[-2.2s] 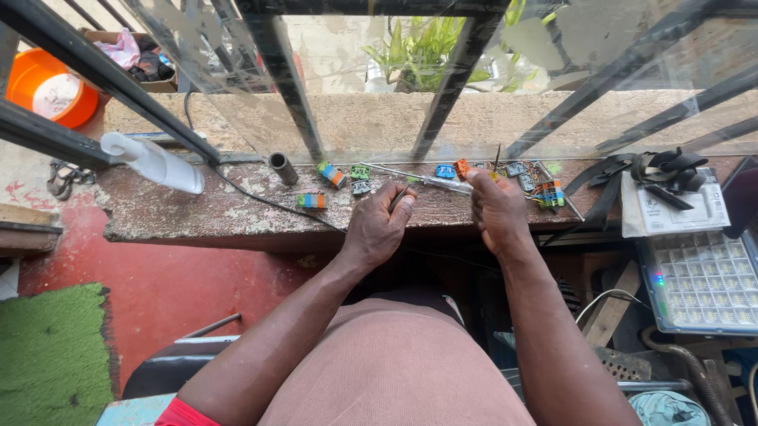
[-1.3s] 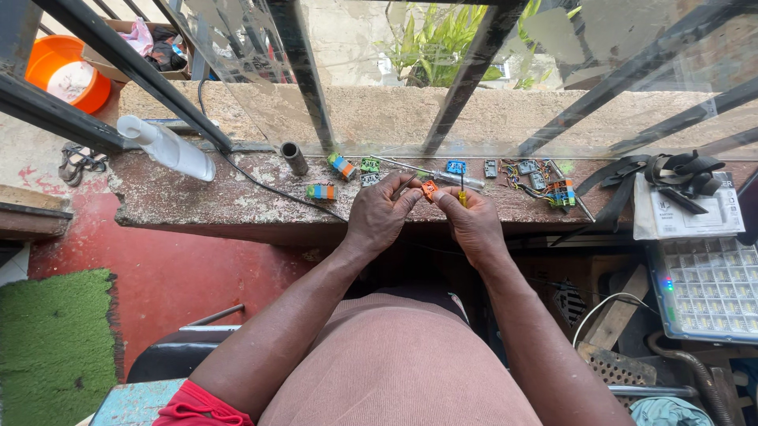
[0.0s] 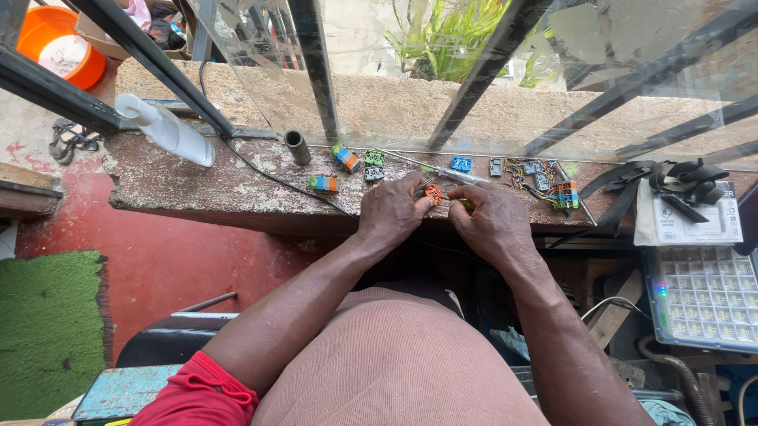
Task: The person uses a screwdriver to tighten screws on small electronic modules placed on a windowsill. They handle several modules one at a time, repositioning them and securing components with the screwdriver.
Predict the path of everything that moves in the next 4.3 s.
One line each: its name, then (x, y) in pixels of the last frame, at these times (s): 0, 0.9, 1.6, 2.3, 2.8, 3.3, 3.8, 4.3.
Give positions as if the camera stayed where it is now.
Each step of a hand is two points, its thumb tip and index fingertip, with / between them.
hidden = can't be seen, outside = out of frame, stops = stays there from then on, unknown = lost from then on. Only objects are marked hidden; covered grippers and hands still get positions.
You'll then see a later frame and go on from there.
left hand: (433, 202)/(422, 186) (417, 200)/(418, 199) (411, 196)/(408, 193) (416, 195)/(415, 188) (416, 194)/(419, 184) stops
right hand: (453, 205)/(451, 197) (452, 198)/(451, 194) (462, 202)/(458, 191) (442, 198)/(449, 193) stops

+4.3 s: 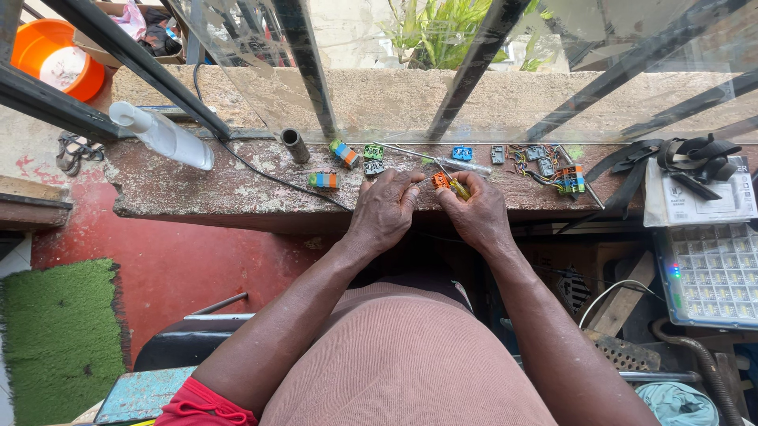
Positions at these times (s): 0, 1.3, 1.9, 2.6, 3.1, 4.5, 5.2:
right hand: (440, 191)/(448, 183) (437, 193)/(447, 186) (435, 195)/(447, 186) (445, 193)/(458, 182) (460, 193)/(462, 187) (450, 188)/(459, 193) (449, 188)/(460, 193)

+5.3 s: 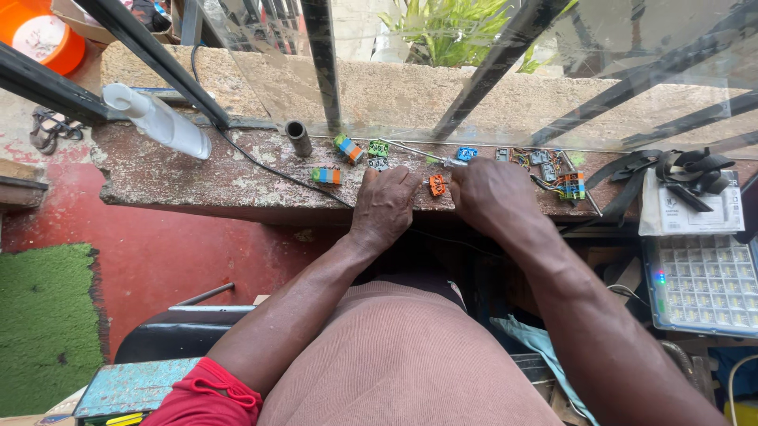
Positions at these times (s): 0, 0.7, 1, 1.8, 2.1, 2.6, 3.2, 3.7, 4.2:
small yellow-handled screwdriver: hidden (449, 183) (451, 181) hidden hidden hidden hidden hidden (470, 181)
right hand: (453, 181)/(464, 192) (453, 181)/(454, 178) (456, 183)/(454, 179) (451, 191)/(451, 182) (447, 196)/(451, 188) (450, 193)/(453, 189) (450, 191)/(454, 184) (464, 187)/(466, 181) (462, 184)/(465, 178)

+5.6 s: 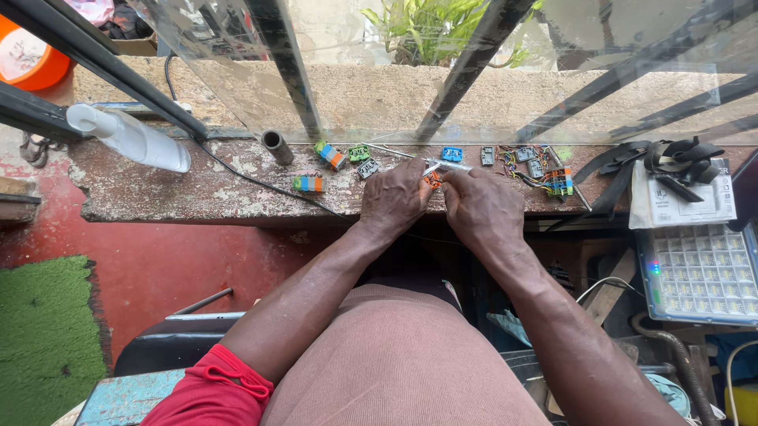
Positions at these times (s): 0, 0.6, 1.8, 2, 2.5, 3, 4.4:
right hand: (443, 188)/(446, 182) (448, 192)/(449, 183) (442, 168)/(434, 175) (442, 178)/(444, 177) (444, 182)/(444, 180) (444, 184)/(446, 182) (442, 188)/(442, 185)

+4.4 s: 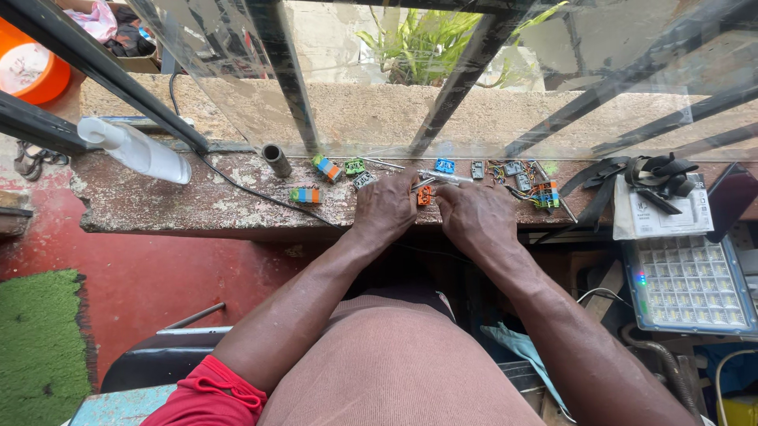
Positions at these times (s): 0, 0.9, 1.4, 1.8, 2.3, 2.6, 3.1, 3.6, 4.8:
small yellow-handled screwdriver: hidden (455, 198) (439, 198) (469, 182) (446, 194) (444, 195) (446, 196) (442, 194) hidden
thin silver metal tool: (423, 183) (408, 180) (417, 193) (419, 193) (408, 194) hidden hidden hidden (418, 193)
left hand: (415, 184)/(412, 189) (407, 185)/(407, 175) (424, 211)/(424, 183) (425, 211)/(417, 184) (434, 211)/(431, 180) (430, 208)/(424, 179) (429, 209)/(425, 181) (429, 208)/(421, 184) (439, 211)/(433, 175)
right hand: (437, 198)/(437, 195) (442, 198)/(442, 187) (442, 203)/(440, 194) (481, 186)/(473, 183) (438, 203)/(429, 197) (438, 199)/(427, 199) (436, 201)/(426, 199) (438, 200)/(433, 208) (442, 204)/(430, 204)

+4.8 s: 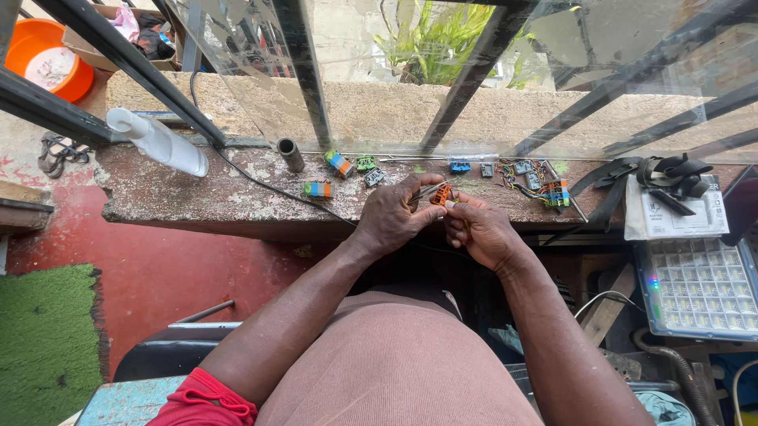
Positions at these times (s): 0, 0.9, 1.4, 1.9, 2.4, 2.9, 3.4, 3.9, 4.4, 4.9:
left hand: (447, 210)/(441, 174) (424, 206)/(428, 193) (415, 203)/(424, 202) (416, 211)/(415, 204) (418, 208)/(412, 219) (422, 209)/(416, 218) (423, 211)/(416, 217) (425, 210)/(418, 218) (424, 212)/(421, 218) (421, 206)/(416, 212)

